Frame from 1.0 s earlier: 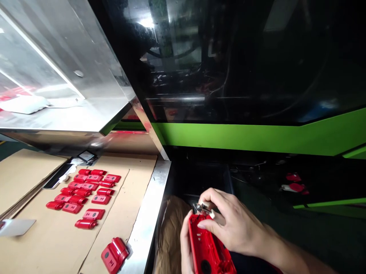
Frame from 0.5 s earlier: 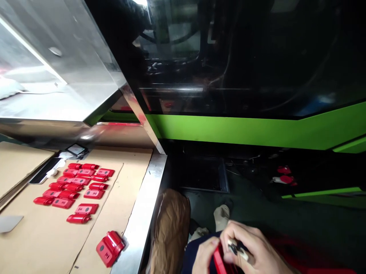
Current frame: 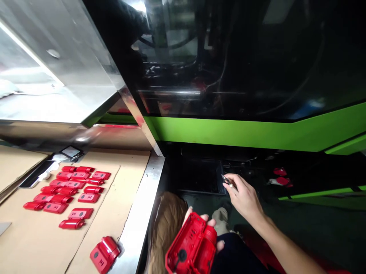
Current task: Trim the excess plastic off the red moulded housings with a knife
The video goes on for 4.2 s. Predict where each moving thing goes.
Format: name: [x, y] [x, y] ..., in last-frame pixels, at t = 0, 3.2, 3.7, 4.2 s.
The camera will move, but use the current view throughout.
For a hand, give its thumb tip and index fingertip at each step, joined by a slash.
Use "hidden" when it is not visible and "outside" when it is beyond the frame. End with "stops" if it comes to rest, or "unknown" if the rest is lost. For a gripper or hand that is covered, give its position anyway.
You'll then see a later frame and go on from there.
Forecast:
red moulded housing: [192, 247] hidden hidden [179, 257]
small cutters with cream handles: [228, 182] [199, 256] [211, 256] [237, 182]
right hand: [227, 182]/[225, 180] [201, 258]/[199, 257] [205, 255]/[203, 262] [226, 181]/[227, 178]

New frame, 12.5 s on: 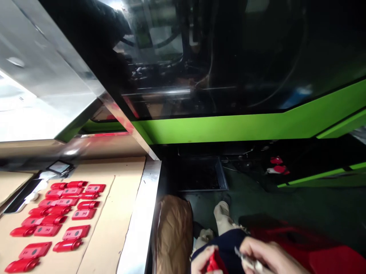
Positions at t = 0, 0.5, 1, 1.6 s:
red moulded housing: hidden [183, 247] [177, 270] outside
small cutters with cream handles: [249, 262] [229, 196] outside outside
right hand: [241, 248]/[246, 252] [222, 201]/[224, 195] outside/[189, 262] outside

